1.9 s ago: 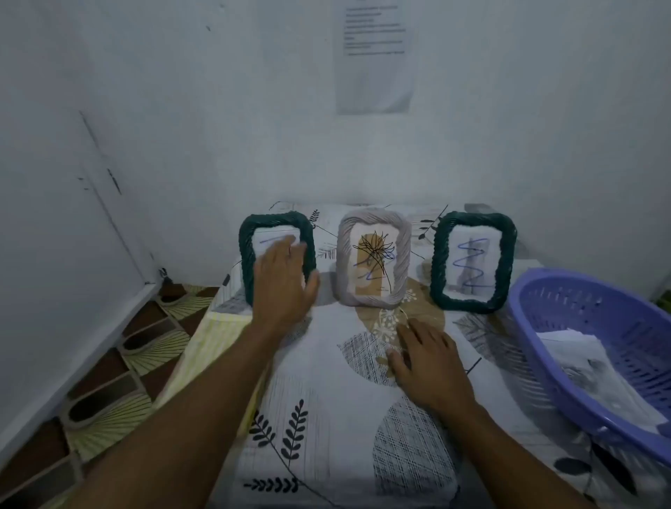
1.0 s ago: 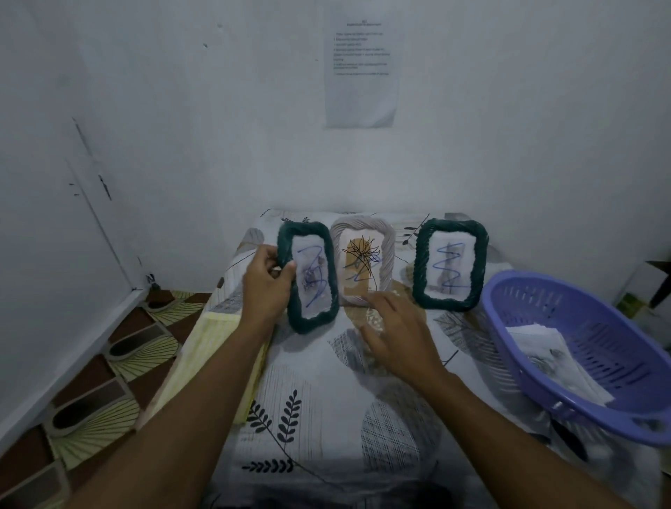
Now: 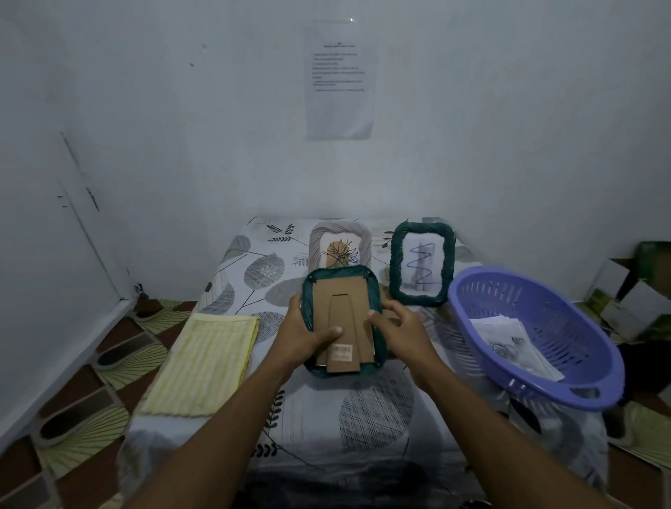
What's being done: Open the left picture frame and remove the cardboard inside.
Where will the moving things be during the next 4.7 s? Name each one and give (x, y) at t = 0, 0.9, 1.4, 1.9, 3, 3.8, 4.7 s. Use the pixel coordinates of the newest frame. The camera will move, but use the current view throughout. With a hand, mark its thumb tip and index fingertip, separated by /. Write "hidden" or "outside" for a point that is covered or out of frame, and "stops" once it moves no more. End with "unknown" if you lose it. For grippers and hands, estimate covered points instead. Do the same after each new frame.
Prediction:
green woven picture frame: (343, 320) (354, 351) (358, 342) (373, 349) (379, 360) (392, 357) (393, 361)
brown cardboard backing: (343, 323) (354, 354) (356, 343) (373, 348) (378, 357) (393, 354) (395, 337)
left hand: (345, 329)/(312, 292) (322, 301)/(331, 292) (319, 299)/(323, 297) (354, 351)/(350, 332) (348, 372)/(347, 338) (388, 351)/(370, 341) (376, 329)/(386, 320)
right hand: (370, 308)/(371, 303) (383, 304)/(382, 296) (384, 336)/(381, 323) (407, 339)/(406, 340) (413, 380)/(411, 351) (427, 357)/(423, 355) (410, 334)/(405, 338)

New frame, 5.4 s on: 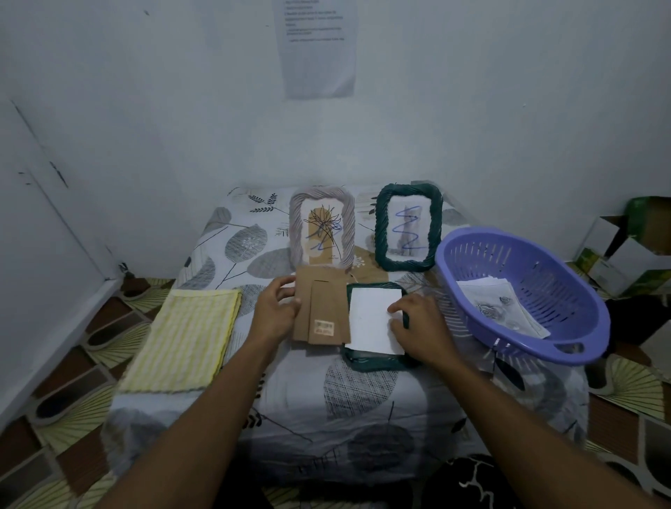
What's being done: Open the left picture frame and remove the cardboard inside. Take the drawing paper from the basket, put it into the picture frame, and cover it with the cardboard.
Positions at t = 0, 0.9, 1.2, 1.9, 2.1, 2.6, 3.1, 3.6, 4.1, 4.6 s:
brown cardboard backing: (321, 305) (295, 322) (289, 324) (280, 325) stops
white paper with gray drawing: (374, 320) (374, 320) (374, 320) (375, 315) (382, 303) (441, 307) (461, 323) stops
white paper with gray sketch: (499, 306) (499, 306) (499, 306) (499, 306) (499, 306) (499, 306) (499, 306) (489, 315) (489, 315) (474, 256)
purple plastic basket: (521, 295) (521, 295) (521, 295) (521, 295) (521, 295) (536, 287) (525, 291) (522, 293) stops
left hand: (294, 301)/(296, 279) (303, 322)/(301, 306) (302, 318)/(299, 309) (353, 307)/(353, 309) (356, 295)/(355, 296) (410, 297)/(413, 301) (426, 302)/(434, 310) (450, 270)/(441, 255) (449, 270)/(438, 253) (423, 248)/(419, 245)
right hand: (393, 321)/(389, 312) (393, 325)/(388, 315) (394, 326)/(387, 315) (398, 323)/(392, 311) (407, 293)/(398, 284) (473, 277)/(475, 270) (452, 295)/(457, 277) (471, 294)/(486, 293) (476, 299)/(489, 299) (476, 232)/(481, 232)

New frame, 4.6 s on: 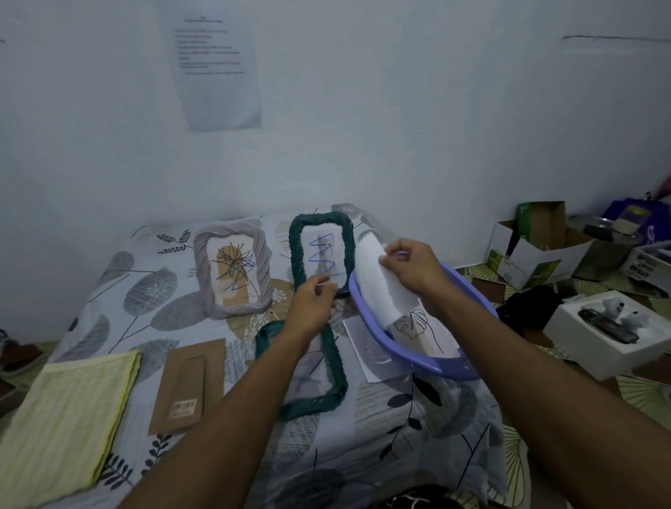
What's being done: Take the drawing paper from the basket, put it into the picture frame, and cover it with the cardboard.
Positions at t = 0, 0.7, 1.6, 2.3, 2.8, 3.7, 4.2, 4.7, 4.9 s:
brown cardboard backing: (189, 386) (189, 386) (189, 386) (189, 386) (171, 386) (271, 336) (288, 353) (287, 362) (287, 364)
white paper with gray sketch: (382, 280) (292, 366) (277, 371) (249, 383) (221, 425) (221, 425) (221, 425) hidden hidden
left hand: (332, 279)/(331, 276) (280, 350)/(269, 327) (278, 361)/(269, 343) (265, 362)/(261, 346) (229, 350)/(225, 344) (277, 327)/(255, 327) (256, 348)/(257, 329) (254, 356)/(256, 339) (255, 356)/(256, 342)
right hand: (379, 257)/(383, 258) (312, 349)/(316, 332) (309, 350)/(310, 335) (303, 354)/(305, 340) (303, 349)/(306, 332) (293, 320)/(292, 310) (313, 333)/(313, 316) (311, 341)/(307, 323) (308, 343)/(307, 329)

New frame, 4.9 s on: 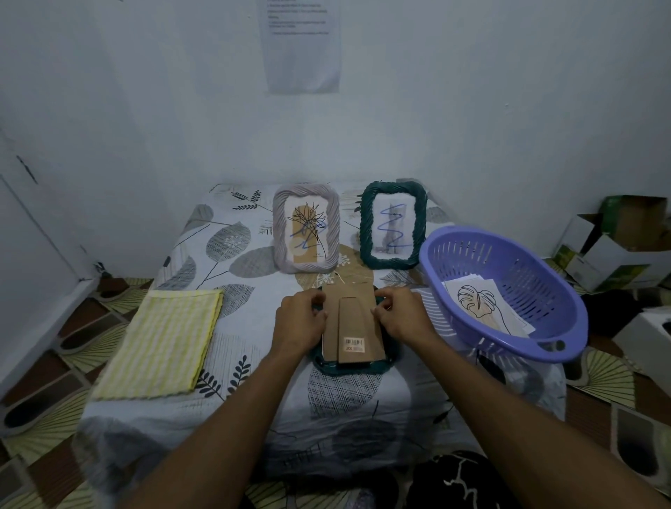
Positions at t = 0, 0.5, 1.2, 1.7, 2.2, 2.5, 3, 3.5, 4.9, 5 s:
left hand: (324, 310)/(325, 297) (324, 312)/(328, 311) (329, 315)/(326, 308) (330, 316)/(330, 311) (329, 313)/(329, 304) (327, 312)/(327, 300) (324, 335)/(324, 328) (331, 359)/(317, 352) (334, 363)/(320, 360) (333, 364)/(319, 360)
right hand: (374, 306)/(372, 293) (374, 314)/(375, 315) (364, 308)/(377, 289) (365, 308)/(378, 287) (365, 308)/(375, 292) (364, 308)/(373, 289) (383, 338)/(381, 331) (380, 364)/(393, 362) (379, 365)/(381, 356) (379, 365)/(381, 359)

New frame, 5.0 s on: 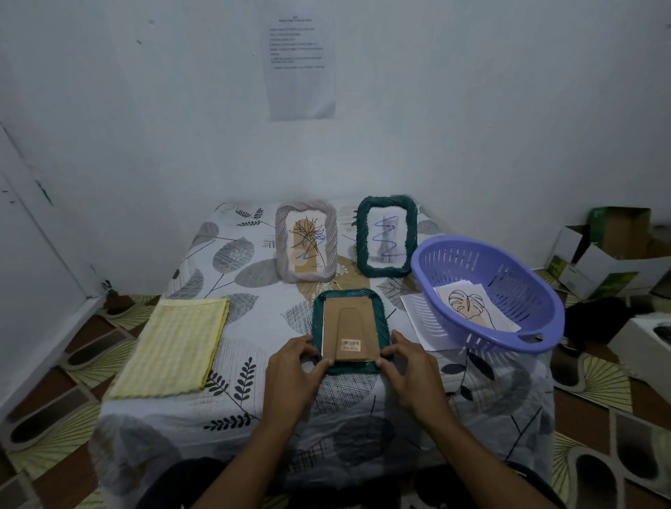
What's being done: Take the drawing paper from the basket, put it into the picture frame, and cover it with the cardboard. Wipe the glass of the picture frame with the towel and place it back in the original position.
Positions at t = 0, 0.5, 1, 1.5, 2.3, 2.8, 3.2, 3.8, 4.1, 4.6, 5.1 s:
green woven picture frame: (349, 331) (349, 331) (349, 331) (349, 331) (350, 329) (337, 283) (334, 305) (328, 312) (325, 312) (334, 305) (354, 298)
brown cardboard backing: (349, 329) (349, 329) (349, 329) (349, 329) (351, 327) (330, 288) hidden hidden hidden hidden hidden
white paper with gray sketch: hidden hidden hidden hidden hidden hidden (336, 303) (327, 309) (324, 308) (340, 301) (355, 293)
yellow checked towel: (172, 346) (172, 346) (172, 346) (172, 346) (172, 346) (172, 346) (172, 346) (166, 347) (180, 339) (264, 308) (281, 317)
left hand: (333, 362)/(320, 359) (331, 360)/(322, 358) (330, 358)/(323, 359) (330, 358)/(324, 359) (345, 330)/(336, 318) (348, 291)/(342, 277) (311, 308)/(324, 287) (215, 323)/(208, 318) (204, 287)/(212, 311) (330, 302)/(337, 287) (350, 325)/(362, 293)
right hand: (375, 362)/(378, 357) (376, 365)/(375, 362) (378, 363)/(377, 351) (378, 363)/(377, 351) (390, 326)/(382, 317) (372, 283)/(366, 273) (361, 298)/(358, 290) (355, 295)/(352, 289) (352, 293)/(348, 286) (360, 281)/(352, 274) (382, 277)/(370, 266)

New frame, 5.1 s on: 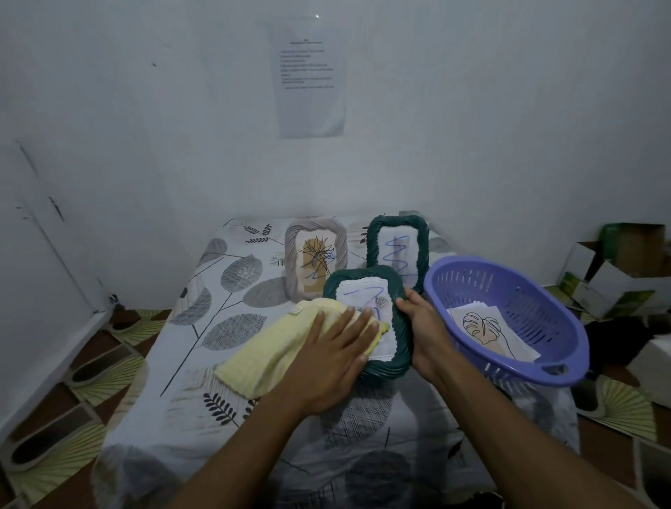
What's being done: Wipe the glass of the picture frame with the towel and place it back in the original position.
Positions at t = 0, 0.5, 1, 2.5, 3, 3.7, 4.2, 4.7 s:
white paper with gray sketch: (367, 317) (369, 316) (358, 321) (370, 341) (369, 323) (363, 316) (368, 316) (360, 288)
yellow checked towel: (294, 346) (295, 347) (293, 336) (310, 337) (306, 342) (301, 340) (304, 339) (308, 346)
left hand: (364, 353)/(376, 319) (359, 340)/(366, 305) (344, 315)/(351, 291) (368, 324)/(364, 288) (360, 332)/(350, 297) (346, 318)/(341, 279) (358, 332)/(352, 290) (373, 338)/(362, 296)

